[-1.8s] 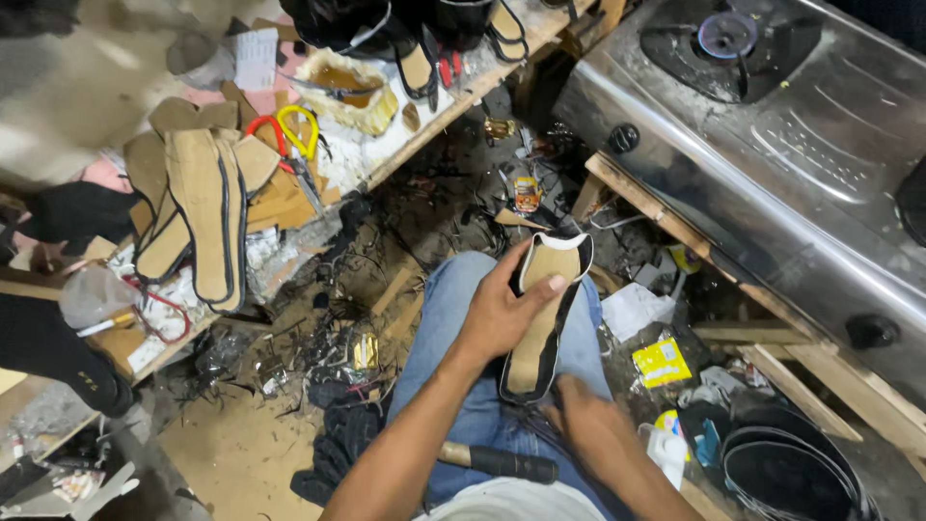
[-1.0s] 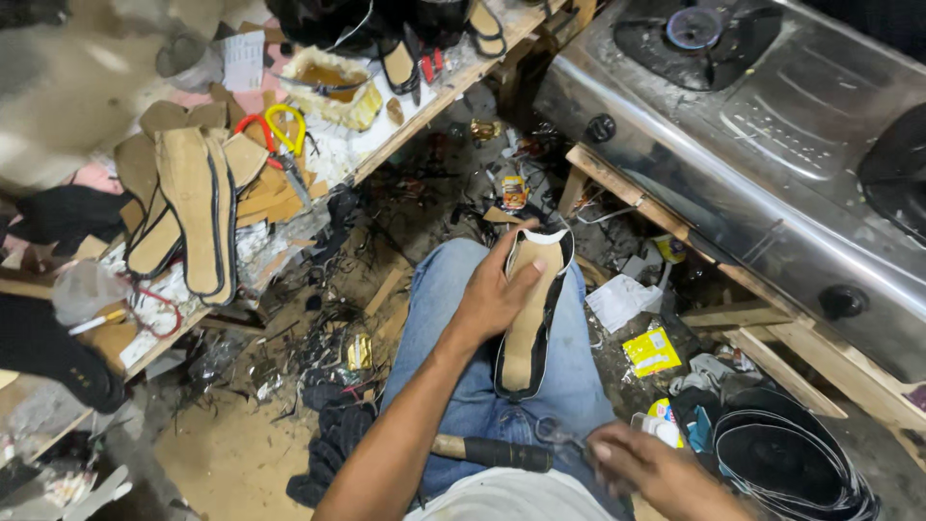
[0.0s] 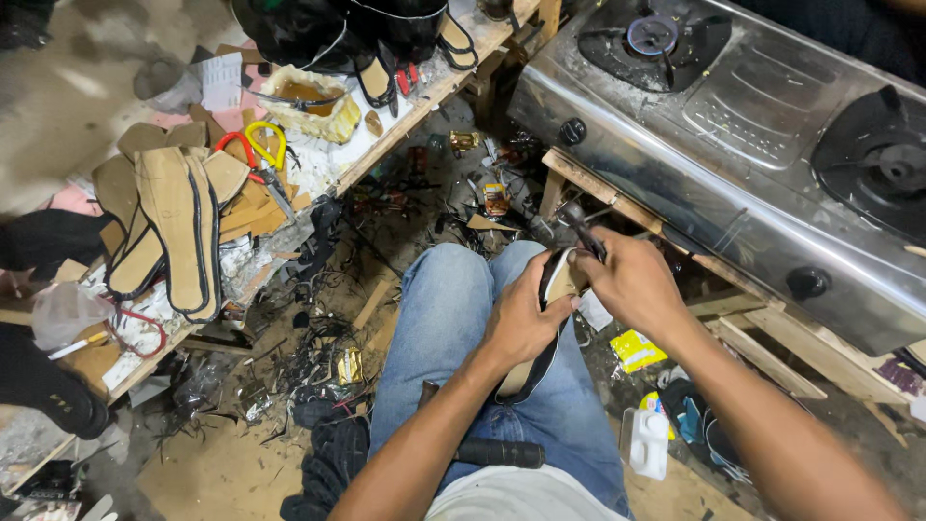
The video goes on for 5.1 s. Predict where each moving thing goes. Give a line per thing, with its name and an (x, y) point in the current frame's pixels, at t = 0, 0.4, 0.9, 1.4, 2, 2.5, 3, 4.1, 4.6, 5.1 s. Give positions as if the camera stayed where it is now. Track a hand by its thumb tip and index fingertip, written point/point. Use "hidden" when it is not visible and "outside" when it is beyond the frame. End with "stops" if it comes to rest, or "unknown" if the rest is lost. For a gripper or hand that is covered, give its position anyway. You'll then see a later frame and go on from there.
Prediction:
black shoe on a wooden last: (540, 330) (542, 327) (543, 333) (542, 331) (540, 334) (528, 336) (538, 345) (526, 340) (526, 343) (539, 353)
metal lasting pincers: (584, 234) (616, 243) (570, 296) (580, 281) (567, 288) (552, 292) (563, 289) (556, 294) (556, 299) (572, 305)
left hand: (574, 301)/(558, 251) (572, 305)/(555, 260) (566, 315)/(556, 266) (546, 293)/(539, 264) (533, 289)/(540, 272) (522, 282)/(536, 272) (537, 299)/(533, 275) (522, 282)/(537, 284) (529, 281)/(543, 280) (541, 295)/(550, 281)
right hand: (585, 258)/(589, 241) (600, 261)/(617, 256) (597, 318)/(592, 299) (621, 289)/(614, 266) (594, 324)/(582, 292) (594, 305)/(583, 289) (596, 319)/(595, 310) (581, 313)/(578, 301) (591, 320)/(583, 298) (604, 343)/(610, 342)

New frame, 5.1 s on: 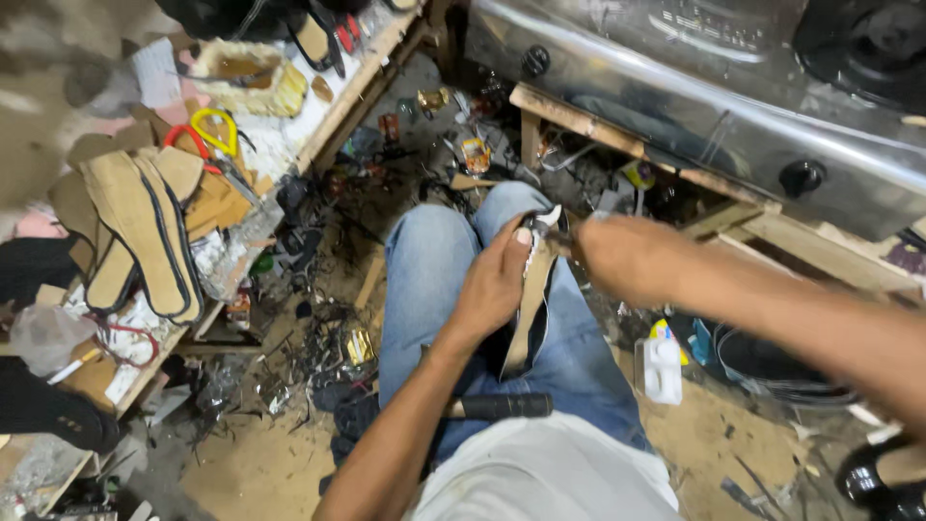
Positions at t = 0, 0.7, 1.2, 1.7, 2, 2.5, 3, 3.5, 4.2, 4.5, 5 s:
black shoe on a wooden last: (531, 292) (519, 299) (409, 248) (457, 273) (414, 270) (401, 276) (356, 273) (364, 252) (336, 263) (360, 254) (344, 255)
metal lasting pincers: (560, 239) (567, 260) (459, 225) (543, 256) (492, 248) (452, 270) (401, 258) (424, 239) (375, 257) (396, 239) (363, 230)
left hand: (524, 232)/(533, 218) (508, 230)/(508, 219) (400, 224)/(382, 184) (486, 280)/(457, 238) (429, 277)/(405, 227) (412, 294)/(386, 241) (349, 260)/(358, 229) (376, 255)/(358, 214) (332, 252)/(333, 231) (354, 254)/(335, 207) (327, 235)/(336, 216)
right hand: (598, 272)/(604, 270) (560, 284)/(557, 288) (442, 242)/(455, 263) (494, 269)/(496, 262) (461, 278)/(453, 276) (469, 302)/(480, 282) (426, 273)/(434, 257) (488, 272)/(470, 261) (420, 260)/(400, 241) (446, 271)/(452, 254) (392, 237)/(373, 225)

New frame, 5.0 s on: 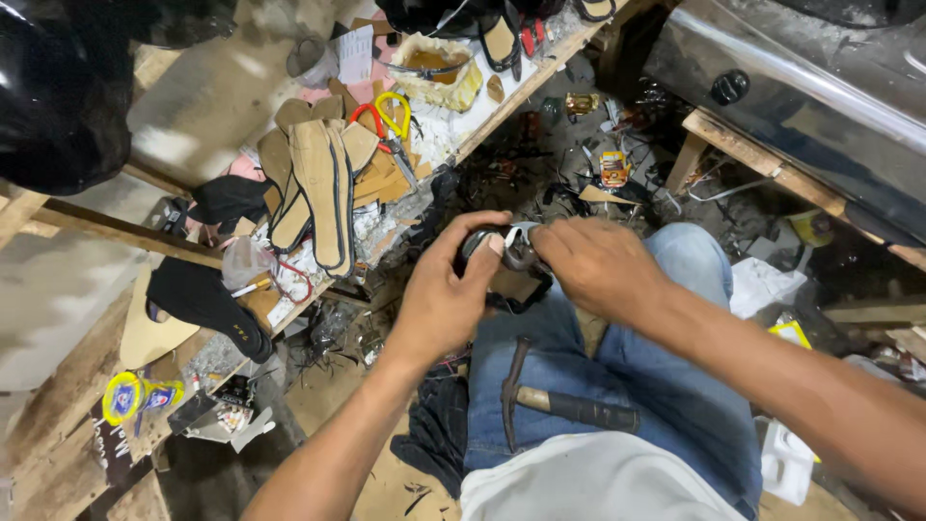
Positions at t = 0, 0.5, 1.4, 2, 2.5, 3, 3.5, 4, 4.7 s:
black shoe on a wooden last: (506, 268) (529, 279) (514, 277) (508, 304) (504, 303) (501, 239) (511, 231) (516, 229) (515, 240)
metal lasting pincers: (527, 246) (582, 274) (546, 282) (537, 319) (520, 343) (483, 292) (480, 281) (508, 282) (509, 317)
left hand: (498, 247)/(506, 228) (541, 283)/(541, 245) (509, 267)/(514, 232) (499, 304)/(503, 265) (488, 320)/(493, 291) (466, 283)/(462, 257) (468, 278)/(470, 256) (498, 293)/(479, 262) (476, 270)/(469, 248)
right hand: (553, 260)/(539, 244) (575, 312)/(589, 323) (539, 304)/(548, 293) (525, 342)/(521, 346) (539, 368)/(521, 342) (524, 310)/(516, 294) (510, 305)/(515, 298) (517, 315)/(537, 333) (525, 354)/(542, 330)

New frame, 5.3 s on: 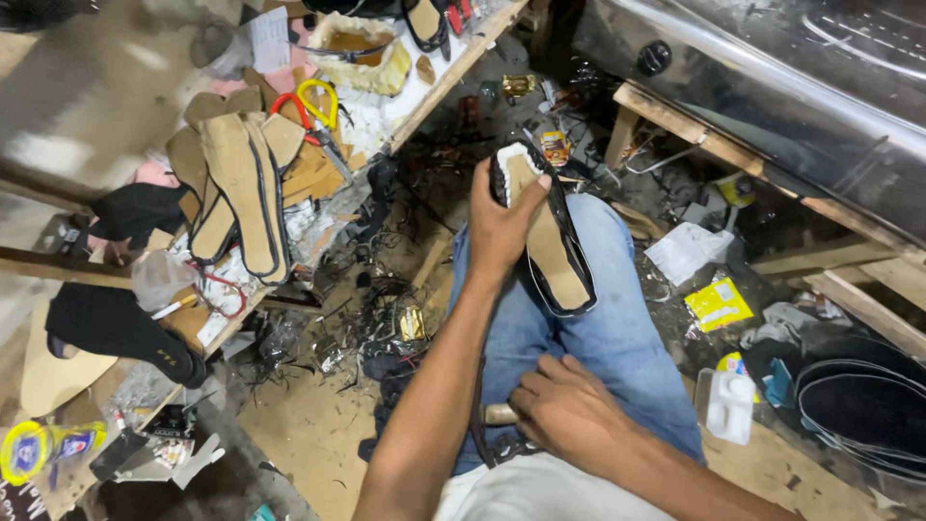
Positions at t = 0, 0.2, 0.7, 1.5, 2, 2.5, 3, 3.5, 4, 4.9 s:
black shoe on a wooden last: (544, 232) (553, 235) (558, 250) (561, 272) (564, 277) (432, 252) (458, 245) (432, 249) (418, 251) (433, 267)
cobbler's hammer with black grip: (509, 415) (525, 414) (869, 350) (605, 275) (619, 283) (674, 316) (525, 268) (523, 329) (481, 271) (576, 301)
left hand: (549, 176)/(517, 153) (564, 189)/(537, 144) (543, 167)/(544, 187) (540, 200)/(535, 208) (534, 197)/(561, 199) (371, 186)/(435, 171) (390, 191)/(451, 160) (340, 207)/(415, 165) (359, 203)/(381, 200) (382, 240)/(415, 212)
right hand: (528, 427)/(526, 413) (528, 437)/(525, 401) (734, 334)/(678, 323) (617, 260)/(592, 298) (620, 280)/(593, 310) (623, 281)/(572, 307) (532, 275)/(536, 290) (521, 317)/(516, 319) (524, 255)/(502, 306) (536, 290)/(517, 327)

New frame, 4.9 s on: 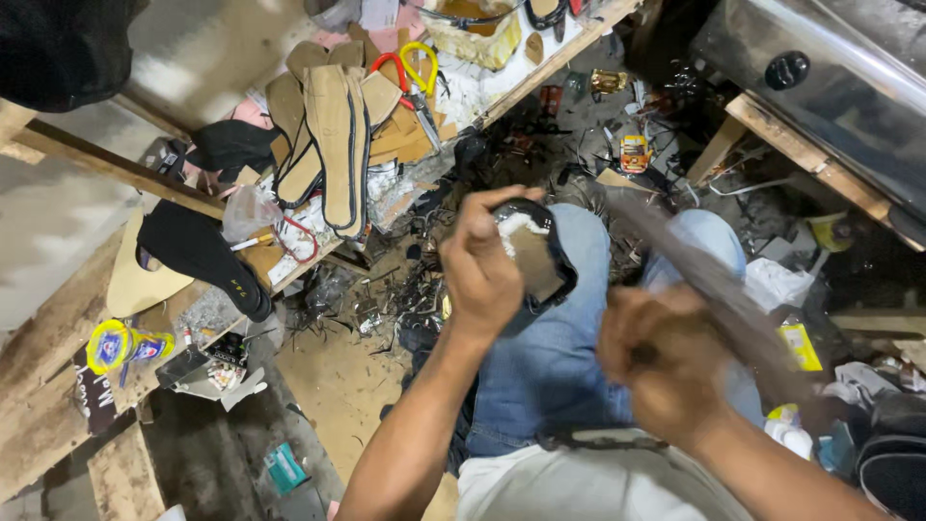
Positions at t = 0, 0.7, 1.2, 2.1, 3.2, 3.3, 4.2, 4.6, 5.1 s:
black shoe on a wooden last: (530, 253) (589, 314) (588, 318) (592, 281) (548, 259) (563, 267) (677, 190) outside outside
cobbler's hammer with black grip: (702, 318) (573, 424) (596, 421) stops
left hand: (490, 215)/(518, 194) (626, 312)/(625, 277) (460, 217)/(515, 197) (559, 322)/(541, 256) (557, 293)/(507, 235) (563, 303)/(512, 245) (586, 246)/(591, 203) (589, 249)/(599, 234) (602, 235)/(609, 227)
right hand: (635, 298)/(598, 331) (592, 414)/(592, 385) (645, 402)/(685, 333) (585, 306)/(592, 204) (555, 264)/(564, 202) (567, 269)/(588, 211) (753, 222)/(654, 226) outside unknown

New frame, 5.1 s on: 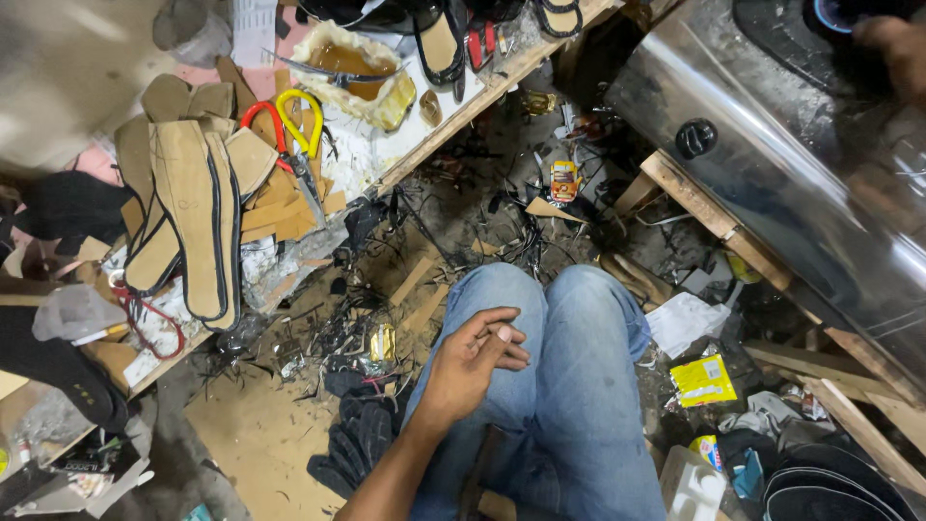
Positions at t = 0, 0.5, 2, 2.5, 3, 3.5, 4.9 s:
black shoe on a wooden last: (902, 36) (867, 37) (468, 396) (450, 389) (449, 376) (473, 361) (445, 405)
metal lasting pincers: hidden hidden (487, 510) (479, 423) (484, 407) (467, 374) (471, 451)
left hand: (507, 330)/(517, 314) (517, 330)/(528, 312) (443, 434)/(411, 360) (423, 452)/(423, 395) (442, 422)/(406, 356) (457, 388)/(435, 343) (417, 408)/(420, 360)

